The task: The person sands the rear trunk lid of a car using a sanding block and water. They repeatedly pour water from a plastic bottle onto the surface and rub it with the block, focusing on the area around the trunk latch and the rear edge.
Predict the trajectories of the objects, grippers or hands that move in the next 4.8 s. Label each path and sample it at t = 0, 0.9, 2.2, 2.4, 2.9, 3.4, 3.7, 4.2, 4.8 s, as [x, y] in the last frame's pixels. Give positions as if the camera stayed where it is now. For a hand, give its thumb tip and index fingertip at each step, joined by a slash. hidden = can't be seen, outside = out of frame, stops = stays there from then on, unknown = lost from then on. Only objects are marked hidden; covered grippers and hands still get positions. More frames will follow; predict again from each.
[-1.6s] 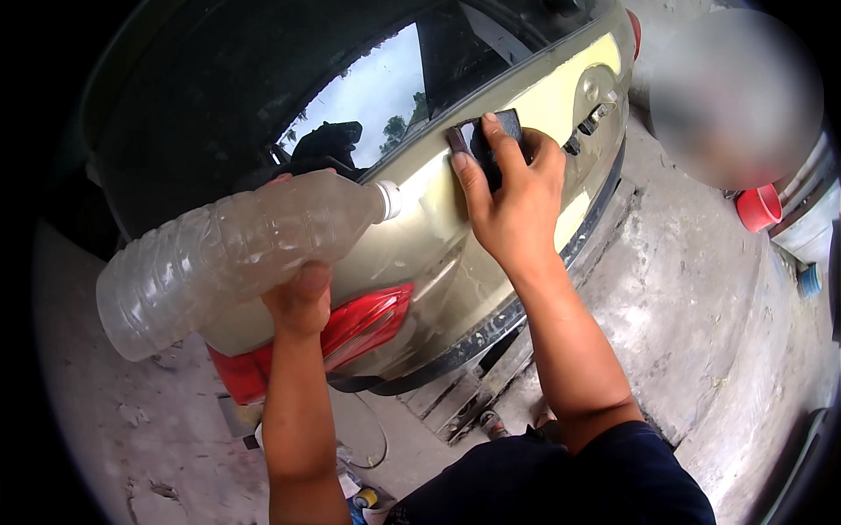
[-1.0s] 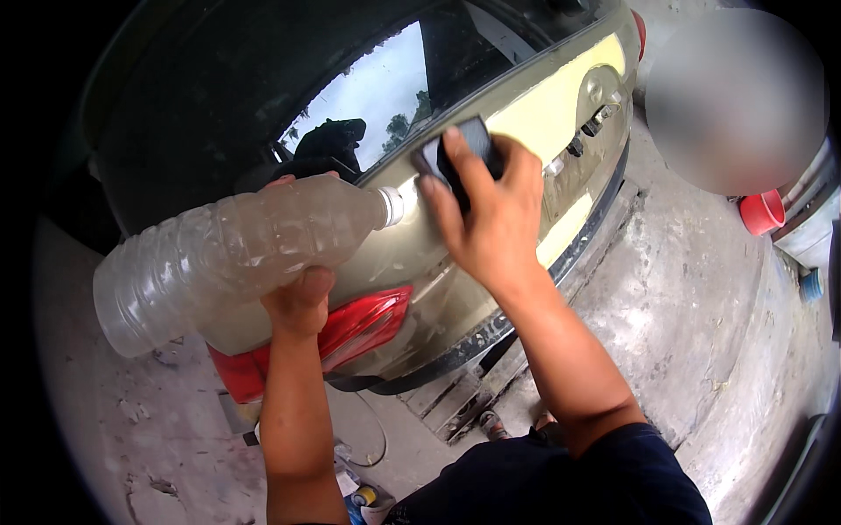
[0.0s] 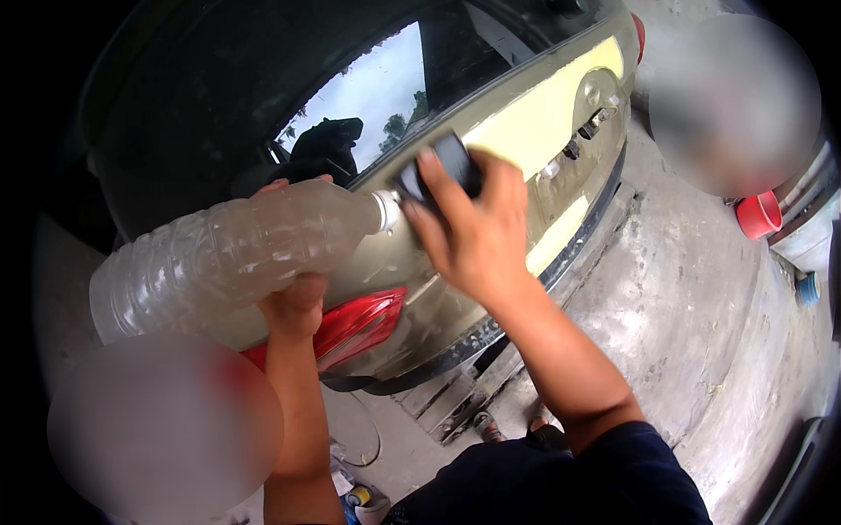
black sanding block with purple sandpaper: [442, 177] [464, 253] [465, 209] [463, 172] [463, 175] [453, 166] [435, 182] [505, 138] [483, 157]
left hand: [317, 286]/[275, 180] [326, 283]/[284, 171] [326, 277]/[287, 162] [323, 290]/[277, 168] [315, 267]/[273, 168] [305, 282]/[261, 173] [313, 270]/[264, 165] [329, 268]/[280, 165] [327, 281]/[275, 168]
right hand: [418, 208]/[426, 157] [436, 279]/[453, 240] [436, 235]/[459, 192] [437, 193]/[460, 146] [432, 194]/[454, 147] [422, 187]/[451, 139] [404, 206]/[429, 156] [474, 146]/[507, 111] [450, 175]/[485, 134]

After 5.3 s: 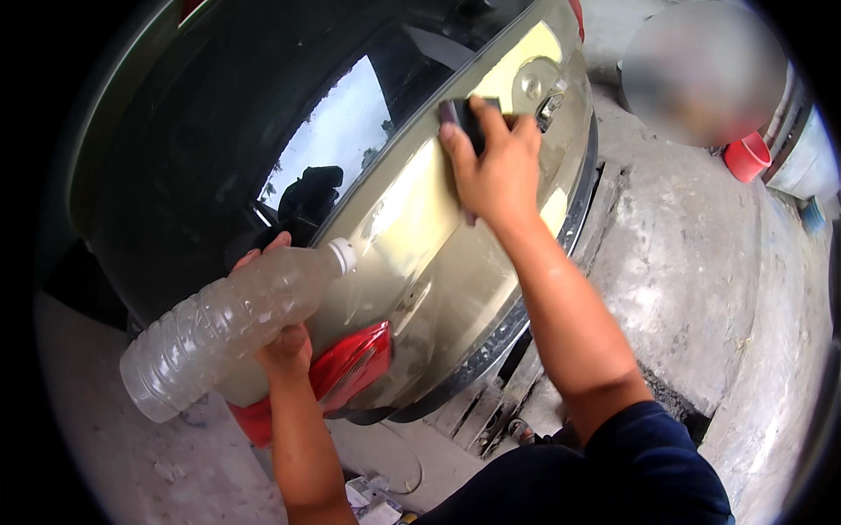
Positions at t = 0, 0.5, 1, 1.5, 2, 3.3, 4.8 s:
clear plastic water bottle: [231, 322] [229, 313] [238, 234] [242, 233] [241, 229] [252, 223] [251, 225]
black sanding block with purple sandpaper: [470, 129] [440, 181] [423, 220] [421, 197] [445, 147] [480, 127] [455, 206]
left hand: [288, 325]/[250, 250] [274, 323]/[243, 246] [282, 245]/[259, 175] [275, 247]/[263, 174] [278, 241]/[260, 174] [297, 244]/[276, 166] [280, 251]/[272, 174]
right hand: [449, 135]/[473, 106] [416, 199]/[434, 161] [401, 251]/[411, 206] [399, 229]/[409, 181] [420, 165]/[439, 128] [458, 135]/[483, 109] [429, 233]/[454, 194]

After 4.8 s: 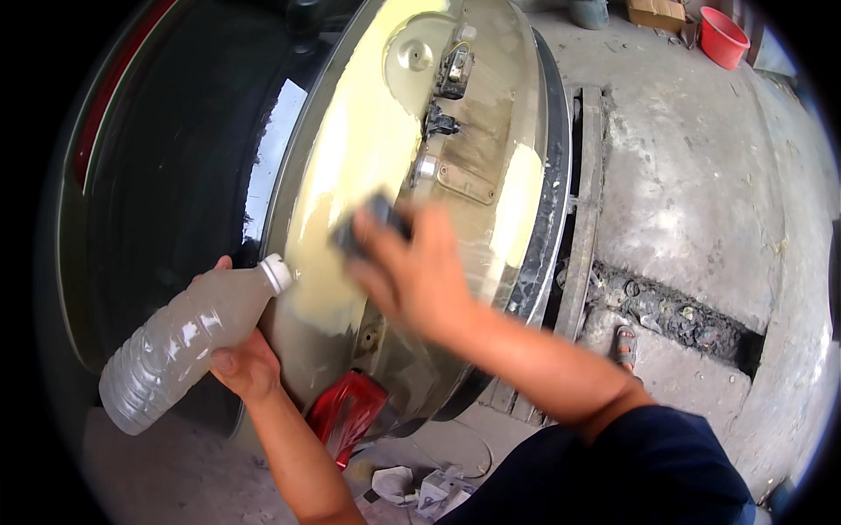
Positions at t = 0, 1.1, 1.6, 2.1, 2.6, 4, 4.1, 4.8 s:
clear plastic water bottle: [189, 339] [186, 339] [191, 342] [190, 342] [187, 346] [202, 337] [209, 345] [463, 393]
black sanding block with purple sandpaper: [372, 228] [389, 90] [348, 174] [327, 278] [330, 259] [558, 263] [556, 284] [528, 387]
left hand: [213, 357]/[194, 277] [210, 358]/[187, 279] [224, 353]/[193, 279] [220, 349]/[191, 277] [217, 349]/[185, 278] [267, 312]/[203, 269] [275, 308]/[205, 266] [400, 355]/[396, 314]
right hand: [356, 269]/[363, 218] [368, 104]/[393, 67] [332, 209]/[332, 160] [330, 316]/[302, 273] [328, 285]/[314, 240] [551, 234]/[542, 220] [552, 250]/[540, 237] [549, 356]/[470, 365]

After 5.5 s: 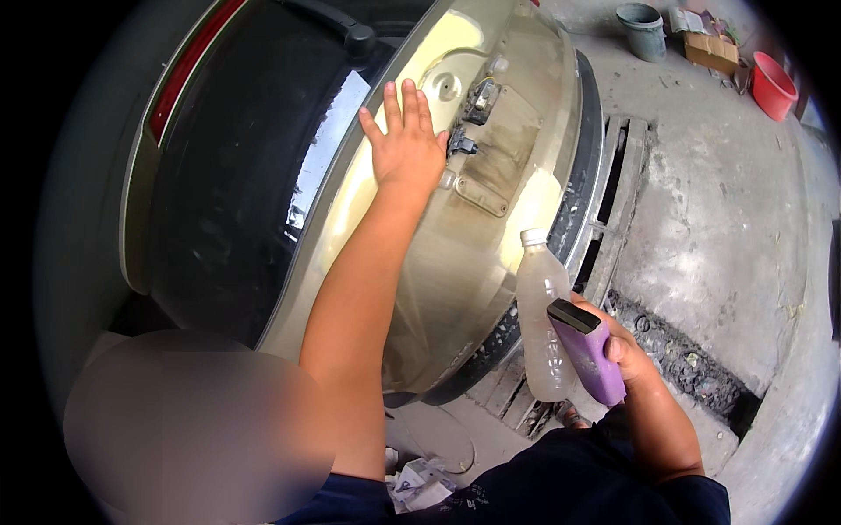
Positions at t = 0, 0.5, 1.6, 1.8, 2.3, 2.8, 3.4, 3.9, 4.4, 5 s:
clear plastic water bottle: [544, 318] [549, 322] [557, 327] [547, 327] [488, 248] [526, 103] [557, 64] [423, 116] [330, 123] [324, 118]
black sanding block with purple sandpaper: [586, 352] [588, 349] [595, 352] [590, 349] [549, 246] [582, 91] [594, 43] [489, 15] [465, 34] [466, 34]
left hand: [437, 136]/[414, 96] [375, 266]/[354, 223] [386, 244]/[345, 204] [371, 285]/[336, 247] [418, 189]/[390, 137] [467, 72]/[449, 28] [511, 101]/[493, 56] [461, 86]/[383, 92] [363, 111]/[323, 130] [336, 121]/[327, 119]
right hand: [610, 349]/[547, 316] [611, 337]/[549, 321] [615, 334]/[557, 323] [606, 318]/[551, 315] [556, 189]/[505, 218] [577, 35]/[532, 84] [570, 5]/[547, 60] [515, 34]/[469, 10] [488, 54]/[454, 42] [491, 52]/[459, 41]

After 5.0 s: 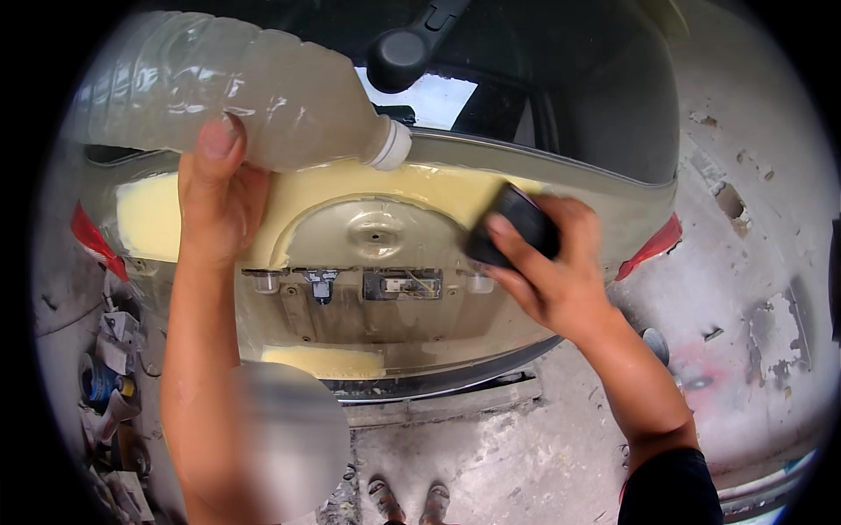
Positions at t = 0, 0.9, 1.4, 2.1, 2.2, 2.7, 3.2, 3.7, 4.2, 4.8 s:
clear plastic water bottle: [236, 94] [262, 90] [259, 85] [244, 81] [211, 94] [199, 111] [203, 116] [205, 112] [199, 113] [196, 110]
black sanding block with purple sandpaper: [514, 230] [516, 229] [473, 194] [422, 171] [474, 194] [451, 184] [441, 183] [453, 190] [411, 173] [390, 170]
left hand: [207, 127]/[262, 93] [181, 117]/[235, 74] [192, 110]/[247, 71] [196, 98]/[250, 63] [169, 110]/[224, 70] [154, 109]/[220, 49] [137, 110]/[221, 43] [151, 106]/[221, 44] [146, 107]/[225, 45] [136, 108]/[225, 41]
right hand: [498, 273]/[490, 226] [497, 268]/[485, 224] [479, 252]/[463, 203] [442, 221]/[416, 180] [466, 230]/[438, 190] [456, 219]/[420, 190] [458, 221]/[428, 196] [456, 219]/[414, 192] [437, 214]/[395, 190] [421, 211]/[384, 187]

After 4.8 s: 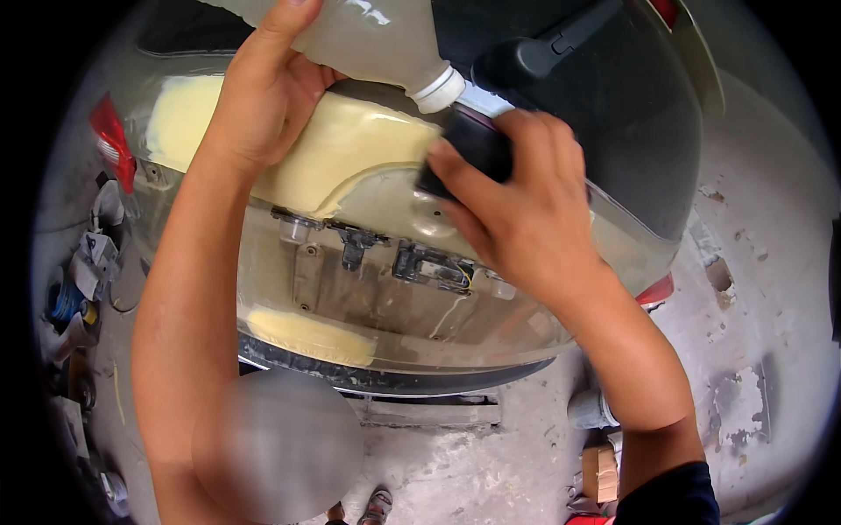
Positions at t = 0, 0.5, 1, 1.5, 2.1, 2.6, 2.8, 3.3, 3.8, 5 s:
clear plastic water bottle: [322, 16] [317, 21] [323, 20] [325, 12] [320, 17] [314, 7] [308, 6] [316, 2] [303, 3] [360, 42]
black sanding block with purple sandpaper: [468, 154] [525, 198] [506, 181] [496, 179] [491, 182] [517, 185] [529, 195] [484, 165] [553, 228] [587, 257]
left hand: outside outside outside outside outside outside/[355, 1] outside/[356, 5] [294, 0]/[347, 1] outside/[340, 5] [359, 45]/[385, 41]
right hand: [482, 201]/[460, 167] [507, 230]/[501, 185] [489, 220]/[480, 174] [485, 231]/[486, 177] [482, 222]/[484, 168] [502, 236]/[507, 180] [497, 230]/[505, 172] [479, 226]/[481, 162] [524, 257]/[537, 207] [551, 271]/[565, 227]

